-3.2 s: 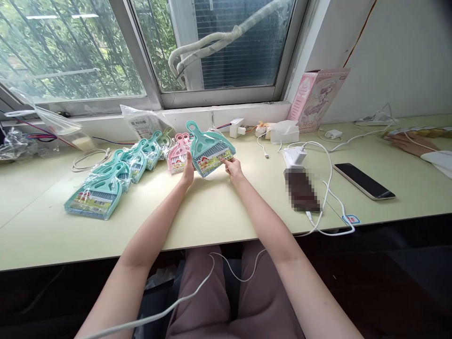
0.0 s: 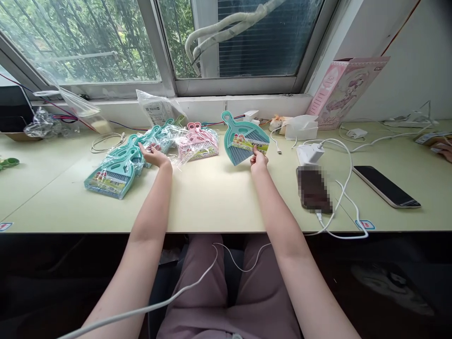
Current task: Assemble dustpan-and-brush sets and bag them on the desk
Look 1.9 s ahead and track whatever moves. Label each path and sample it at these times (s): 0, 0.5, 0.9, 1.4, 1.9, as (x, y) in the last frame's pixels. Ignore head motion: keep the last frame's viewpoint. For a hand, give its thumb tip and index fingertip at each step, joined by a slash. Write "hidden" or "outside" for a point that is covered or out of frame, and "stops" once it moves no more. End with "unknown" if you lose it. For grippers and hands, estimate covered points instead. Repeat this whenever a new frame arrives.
teal dustpan: (245, 141) (240, 147) (240, 148) (240, 148) (223, 146)
teal hand brush: (243, 138) (236, 146) (237, 148) (236, 148) (219, 147)
colorful paper label card: (250, 144) (247, 146) (247, 147) (247, 145) (231, 145)
left hand: (152, 149)/(138, 143) (153, 146)/(136, 144) (151, 147)/(137, 146) (136, 146)/(122, 139) (214, 150)/(199, 143)
right hand: (253, 143)/(258, 151) (250, 143)/(255, 152) (251, 145)/(255, 152) (250, 146)/(254, 152) (235, 145)/(239, 151)

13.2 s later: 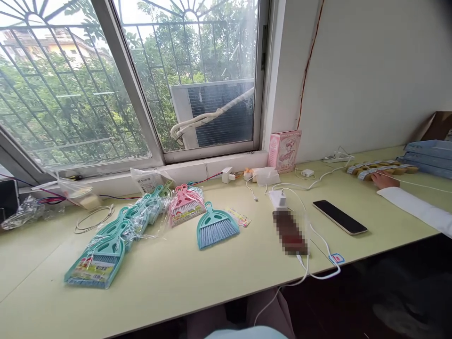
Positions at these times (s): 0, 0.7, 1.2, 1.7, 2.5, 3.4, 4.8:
teal hand brush: (215, 225) (215, 225) (212, 227) (210, 231) (216, 229) (216, 228) (252, 221)

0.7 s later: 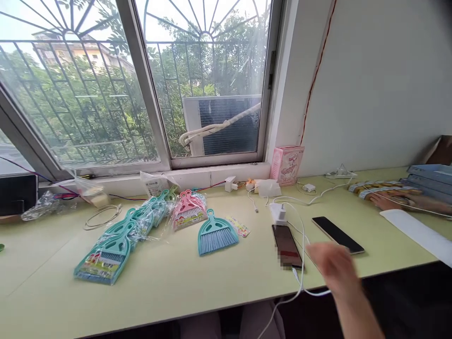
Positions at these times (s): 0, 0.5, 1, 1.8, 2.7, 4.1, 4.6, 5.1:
teal dustpan: (216, 234) (212, 238) (210, 243) (217, 239) (217, 237) (209, 231) (208, 228) (207, 227)
teal hand brush: (215, 233) (212, 236) (210, 240) (216, 239) (216, 238) (251, 233) (248, 237) (248, 237)

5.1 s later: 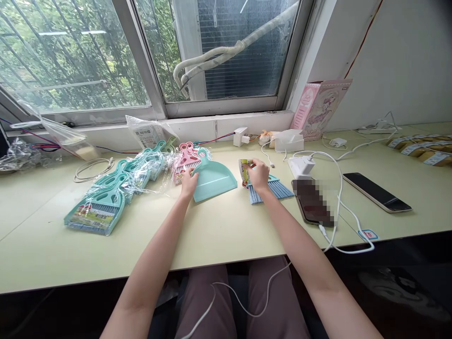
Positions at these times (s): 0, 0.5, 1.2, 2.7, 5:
teal dustpan: (213, 180) (213, 184) (214, 183) (213, 183) (221, 167)
teal hand brush: (269, 186) (269, 186) (264, 187) (230, 187) (221, 171)
colorful paper label card: (245, 171) (254, 168) (243, 171) hidden hidden
left hand: (198, 174)/(198, 171) (195, 174)/(196, 169) (198, 178)/(197, 175) (208, 171)/(209, 172) (214, 170)/(211, 168)
right hand: (246, 164)/(245, 165) (265, 162)/(270, 156) (267, 174)/(263, 171) (233, 169)/(232, 169) unknown

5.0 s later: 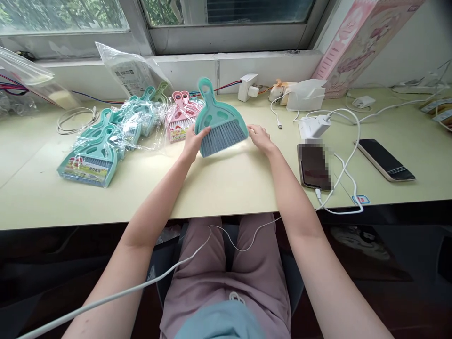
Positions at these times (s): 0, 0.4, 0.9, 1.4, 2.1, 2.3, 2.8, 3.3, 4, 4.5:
teal dustpan: (220, 123) (197, 119) (201, 122) (203, 121) (209, 126) (214, 130) (215, 128) stops
teal hand brush: (218, 124) (197, 118) (200, 121) (203, 121) (207, 127) (212, 128) (212, 126) (214, 126) stops
colorful paper label card: hidden (238, 136) (240, 136) (242, 137) (232, 133) (222, 138) (225, 134) (227, 131) (230, 131) (225, 138)
left hand: (211, 126)/(207, 124) (192, 118)/(184, 115) (192, 122)/(187, 120) (198, 119)/(192, 121) (198, 127)/(195, 128) (207, 131)/(202, 129) (211, 130)/(203, 126) (208, 125)/(207, 127) (210, 124)/(210, 129) (218, 136)/(210, 125)

